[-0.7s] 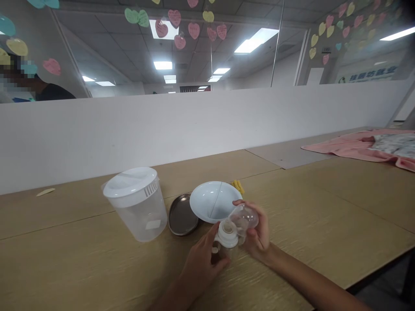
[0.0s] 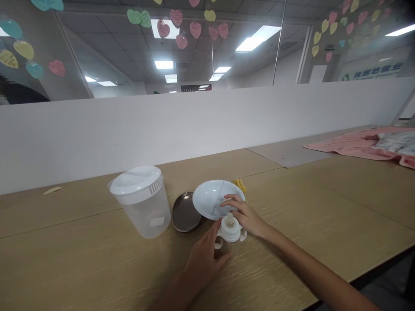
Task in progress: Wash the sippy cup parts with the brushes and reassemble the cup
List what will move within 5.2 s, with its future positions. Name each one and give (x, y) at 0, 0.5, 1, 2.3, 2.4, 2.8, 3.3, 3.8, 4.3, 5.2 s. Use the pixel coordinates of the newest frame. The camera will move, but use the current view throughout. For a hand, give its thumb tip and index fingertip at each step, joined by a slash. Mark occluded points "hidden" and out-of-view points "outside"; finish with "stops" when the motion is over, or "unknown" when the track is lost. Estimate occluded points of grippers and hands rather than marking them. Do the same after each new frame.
white screw ring: (230, 230) (230, 230) (229, 227) (231, 226) (234, 222) (254, 191) (249, 189) (234, 204) (236, 199) (246, 204)
clear silicone nipple: (230, 220) (230, 220) (230, 221) (235, 223) (240, 219) (264, 190) (259, 188) hidden hidden hidden
clear straw with round disc: hidden hidden hidden hidden hidden (231, 202) (228, 195) (223, 202) (224, 199) (227, 199)
left hand: (229, 257)/(223, 220) (229, 257)/(223, 221) (236, 252)/(225, 224) stops
right hand: (232, 211)/(221, 208) (236, 208)/(227, 213) (221, 237)/(227, 222) (225, 243)/(217, 220) (225, 232)/(221, 216) (251, 196)/(246, 186) (244, 186)/(245, 182) (228, 206)/(227, 199) (234, 199)/(230, 192) (238, 194)/(244, 193)

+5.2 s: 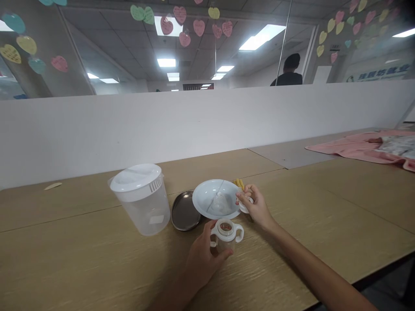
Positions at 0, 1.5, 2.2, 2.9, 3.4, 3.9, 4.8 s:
white screw ring: (245, 204) (224, 203) stops
translucent pitcher with white lid: (141, 199) (146, 196) (158, 200) (176, 203) (165, 198) (134, 199) (138, 201)
left hand: (231, 251)/(221, 224) (162, 205)/(122, 196) (176, 213)/(149, 195) (180, 226)/(149, 202) (176, 220)/(139, 198) (155, 205)/(114, 205) (183, 202)/(178, 188)
right hand: (237, 194)/(244, 193) (247, 213)/(235, 208) (233, 232)/(224, 229) (232, 230)/(224, 229) (233, 229)/(225, 229) (232, 229)/(225, 228) (250, 196)/(245, 194)

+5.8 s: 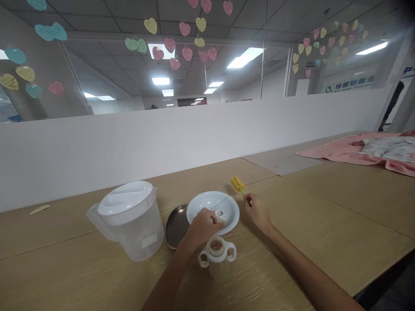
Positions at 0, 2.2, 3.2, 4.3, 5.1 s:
clear straw with round disc: hidden (181, 196) (185, 188) stops
yellow sponge brush with green handle: (243, 193) hidden (214, 217) (220, 208) (218, 211)
left hand: (221, 224)/(218, 227) (192, 194)/(184, 187) (192, 189)/(185, 181) (192, 189)/(187, 181) (188, 189)/(185, 184)

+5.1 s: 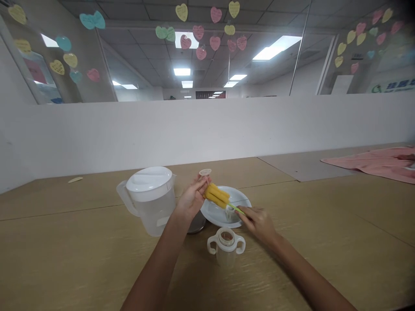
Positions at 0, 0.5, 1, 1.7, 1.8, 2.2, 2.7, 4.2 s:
clear dome cap: (218, 211) (218, 211) (218, 211) (218, 209) (213, 197) (208, 183) (206, 180) (221, 201)
clear straw with round disc: (205, 175) (194, 193) (191, 200) (185, 210) stops
yellow sponge brush with green handle: (230, 204) (236, 199) (241, 193) (240, 191) (241, 190) (236, 195) (240, 195) (240, 208)
left hand: (205, 178)/(202, 173) (192, 195)/(194, 184) (201, 199)/(201, 195) (220, 207)/(221, 205) (216, 197)/(219, 196) (214, 185)/(202, 163) (211, 181)/(195, 158) (228, 202)/(231, 190)
right hand: (240, 212)/(237, 210) (244, 208)/(244, 207) (248, 206)/(246, 206) (247, 204)/(247, 206) (248, 204)/(248, 207) (244, 210)/(241, 211) (246, 208)/(240, 202) (251, 212)/(247, 206)

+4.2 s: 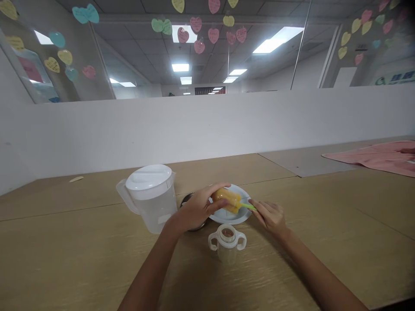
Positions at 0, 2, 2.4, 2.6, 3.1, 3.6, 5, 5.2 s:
clear dome cap: (221, 198) hidden (195, 198) stops
clear silicone nipple: hidden hidden hidden (226, 200) (218, 182) (211, 181) (195, 213) (195, 218)
yellow sponge brush with green handle: (241, 205) (238, 188) (238, 187) (242, 185) (235, 193) (235, 194) (240, 187) (236, 191)
left hand: (229, 199)/(232, 187) (205, 199)/(207, 199) (232, 214)/(232, 216) (225, 202)/(227, 197) (217, 186)/(214, 180) (206, 185)/(208, 177) (192, 208)/(198, 209) (194, 203)/(198, 205)
right hand: (252, 209)/(248, 203) (248, 199)/(247, 199) (248, 199)/(248, 199) (250, 198)/(250, 200) (245, 202)/(249, 209) (245, 204)/(249, 210) (248, 198)/(253, 207) (249, 196)/(254, 206)

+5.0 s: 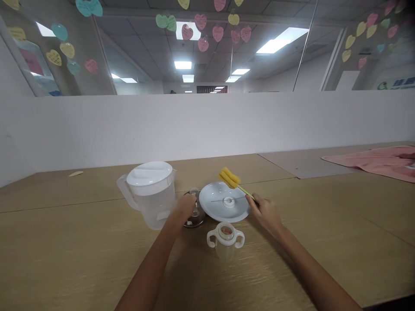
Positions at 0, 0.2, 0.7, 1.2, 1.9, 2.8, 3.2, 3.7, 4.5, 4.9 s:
white screw ring: (229, 202) (229, 202) (229, 202) (229, 202) (218, 205) (206, 188) (195, 195) (196, 202) (197, 212) (195, 212)
yellow sponge brush with green handle: (239, 187) (235, 190) (243, 197) (238, 205) (238, 192) (237, 190) (235, 193) (234, 194) (234, 192) (238, 188)
left hand: (191, 206)/(197, 206) (194, 200)/(197, 203) (201, 204)/(203, 206) (208, 207)/(209, 206) (221, 211)/(217, 208) (208, 195)/(211, 183) (194, 198)/(197, 191) (196, 213)/(195, 209) (194, 208)/(194, 204) (233, 253)/(237, 237)
right hand: (247, 197)/(252, 207) (248, 196)/(252, 206) (251, 196)/(261, 203) (246, 203)/(256, 210) (248, 195)/(259, 207) (247, 198)/(253, 203) (246, 200)/(252, 203) (244, 200)/(252, 204) (246, 198)/(252, 203) (249, 196)/(254, 201)

